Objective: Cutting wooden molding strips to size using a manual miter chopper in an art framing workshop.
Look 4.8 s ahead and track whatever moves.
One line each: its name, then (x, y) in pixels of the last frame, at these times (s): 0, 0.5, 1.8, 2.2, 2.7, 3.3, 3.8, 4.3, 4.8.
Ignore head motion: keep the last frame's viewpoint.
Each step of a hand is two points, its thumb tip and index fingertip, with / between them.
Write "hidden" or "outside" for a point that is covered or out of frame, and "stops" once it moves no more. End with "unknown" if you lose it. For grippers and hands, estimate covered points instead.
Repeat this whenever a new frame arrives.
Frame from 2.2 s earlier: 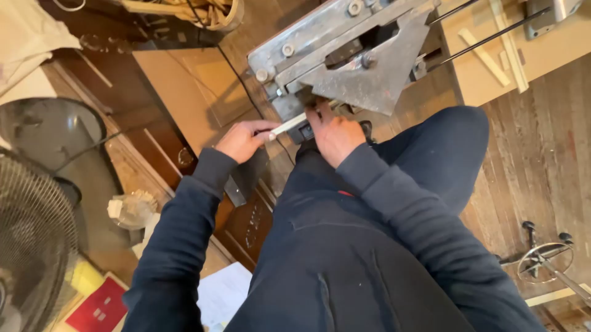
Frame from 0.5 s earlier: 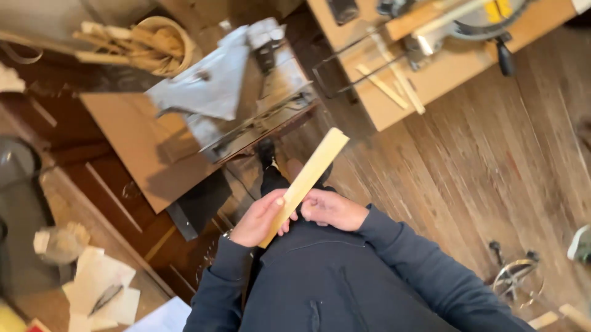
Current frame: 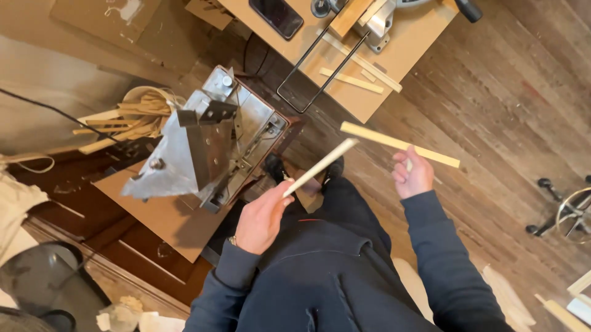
mitered wooden molding strip: (319, 167) (327, 172) (347, 155) (334, 117) (385, 80) (342, 124) (344, 106) stops
pale wooden molding strip: (400, 145) (346, 98) (357, 63) stops
longer pale wooden molding strip: (362, 63) (362, 63) (368, 59) (461, 78) (401, 112) (352, 117) (353, 106) (351, 111) (348, 112)
left hand: (286, 200)/(290, 179) (298, 203)/(301, 180) (328, 191)/(326, 174) (327, 161)/(333, 148) (372, 124)/(377, 109) (334, 153)/(338, 140) (326, 149)/(330, 148) (330, 157)/(334, 156) (331, 162)/(335, 157)
right hand: (411, 147)/(404, 153) (353, 106)/(347, 108) (413, 78)/(417, 77) (520, 60)/(521, 59) (372, 149)/(366, 150) (365, 134)/(353, 139) (353, 95)/(353, 99) (349, 94)/(351, 97) (345, 97)/(341, 96)

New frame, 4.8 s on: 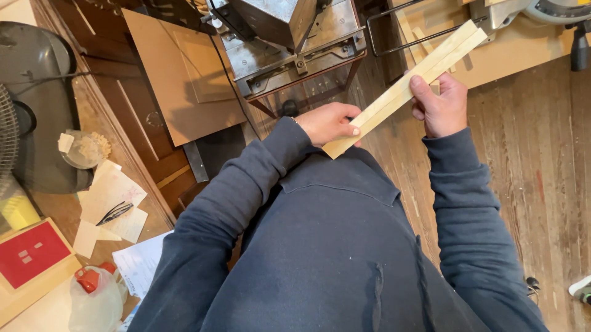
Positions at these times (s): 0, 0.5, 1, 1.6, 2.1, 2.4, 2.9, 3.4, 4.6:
mitered wooden molding strip: (403, 89) (389, 100) (388, 117) (314, 140) (310, 131) (305, 126) (243, 118) (235, 92) (236, 89)
longer pale wooden molding strip: (409, 94) (397, 105) (393, 118) (319, 143) (316, 136) (311, 131) (247, 121) (239, 92) (239, 90)
left hand: (358, 133)/(363, 132) (345, 135)/(345, 129) (339, 134)/(340, 123) (304, 134)/(302, 135) (307, 124)/(302, 126) (298, 121)/(294, 123) (236, 118)/(233, 122) (229, 97)/(228, 97) (235, 99)/(235, 100)
right hand: (416, 78)/(412, 76) (401, 95)/(399, 99) (389, 113)/(380, 113) (399, 131)/(386, 119) (375, 118)/(368, 108) (362, 123)/(357, 110) (274, 124)/(267, 93) (248, 101)/(257, 67) (246, 101)/(250, 64)

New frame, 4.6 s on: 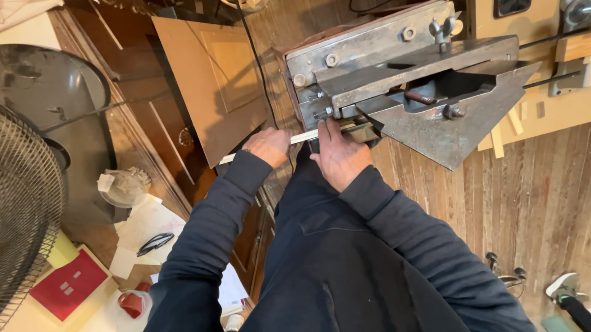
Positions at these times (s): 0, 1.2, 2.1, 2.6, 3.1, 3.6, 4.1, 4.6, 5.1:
mitered wooden molding strip: (297, 138) (268, 152) (276, 150) (289, 141) (309, 135) (306, 133) (308, 131) stops
longer pale wooden molding strip: (301, 139) (272, 152) (280, 150) (293, 141) (312, 137) (308, 135) (310, 133) stops
left hand: (291, 144)/(289, 142) (229, 184)/(211, 172) (240, 157)/(234, 153) (193, 184)/(189, 172) (282, 146)/(292, 132) (281, 146)/(289, 132) (285, 142)/(292, 129) (287, 140)/(296, 127) (293, 139)/(300, 124)
right hand: (314, 158)/(323, 122) (322, 174)/(308, 140) (326, 177)/(316, 141) (338, 168)/(333, 128) (328, 166)/(325, 122) (323, 162)/(323, 121) (322, 154)/(329, 117) stops

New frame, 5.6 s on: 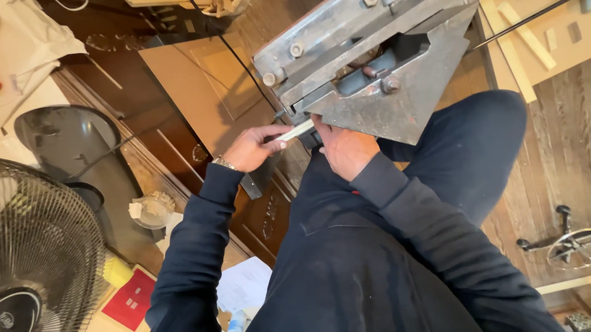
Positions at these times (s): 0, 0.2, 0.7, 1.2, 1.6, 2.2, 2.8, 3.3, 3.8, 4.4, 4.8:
mitered wooden molding strip: (299, 130) (299, 129) (298, 129) (296, 128) (295, 128) (295, 126) (296, 125) (246, 206) (268, 213) (377, 172) (435, 106)
longer pale wooden molding strip: (301, 132) (301, 131) (300, 130) (298, 130) (297, 130) (297, 127) (298, 127) (248, 205) (270, 212) (383, 173) (479, 113)
left hand: (283, 145)/(290, 128) (282, 144)/(290, 128) (281, 144)/(289, 129) (279, 143)/(287, 128) (279, 144)/(287, 129) (280, 143)/(286, 128) (274, 143)/(282, 128) (239, 232)/(254, 210) (268, 240)/(279, 217) (397, 219)/(404, 200) (477, 154)/(477, 124)
right hand: (321, 150)/(317, 112) (322, 150)/(317, 112) (322, 153)/(316, 112) (322, 152)/(315, 111) (322, 152)/(313, 111) (320, 155)/(310, 113) (325, 143)/(307, 113) (332, 149)/(316, 136) (326, 135)/(311, 122) (396, 241)/(387, 234) (492, 165)/(487, 162)

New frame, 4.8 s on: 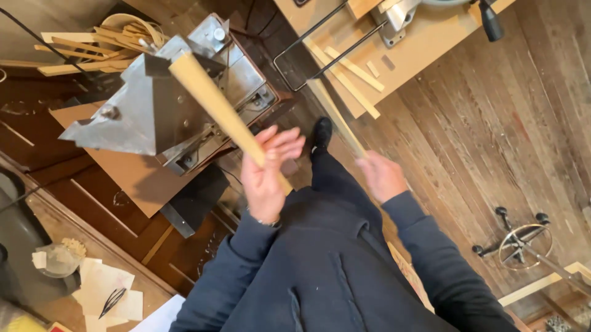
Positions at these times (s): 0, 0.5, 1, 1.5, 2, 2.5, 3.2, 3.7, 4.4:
mitered wooden molding strip: (226, 115) (255, 156) (263, 161) (320, 155) (423, 162) outside outside outside outside
pale wooden molding strip: (344, 80) (344, 80) (340, 80) (341, 128) (417, 205) (540, 190) outside outside outside
longer pale wooden molding strip: (338, 120) (335, 99) (339, 72) (346, 123) (417, 202) (530, 193) outside outside outside
left hand: (276, 148)/(277, 124) (289, 183)/(289, 173) (291, 188)/(292, 180) (315, 180)/(313, 176) (400, 166)/(399, 162) (583, 167)/(582, 165) outside outside outside
right hand: (361, 162)/(360, 160) (372, 124)/(378, 124) (365, 109)/(376, 100) (383, 150)/(388, 147) (399, 232)/(395, 236) (499, 215)/(492, 209) outside outside outside

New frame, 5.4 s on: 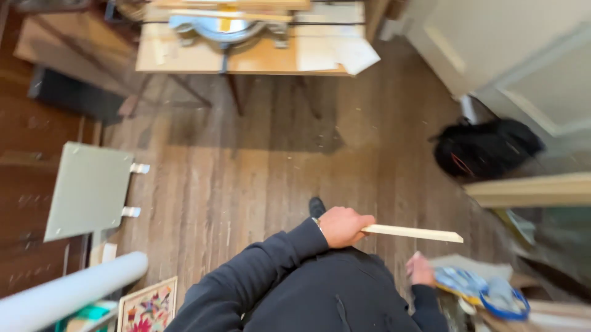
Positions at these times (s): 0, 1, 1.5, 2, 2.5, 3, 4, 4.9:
mitered wooden molding strip: (406, 232) (300, 67) (281, 13) outside outside outside outside (292, 14)
pair of uncut wooden strips: hidden hidden hidden (391, 52) outside outside outside outside
left hand: (362, 231)/(363, 227) (278, 82)/(281, 77) (258, 25)/(260, 20) (213, 5)/(214, 5) (181, 1)/(184, 1) (179, 2)/(183, 5) (261, 9)/(266, 8) (282, 22)/(286, 17)
right hand: (415, 254)/(408, 264) outside unknown

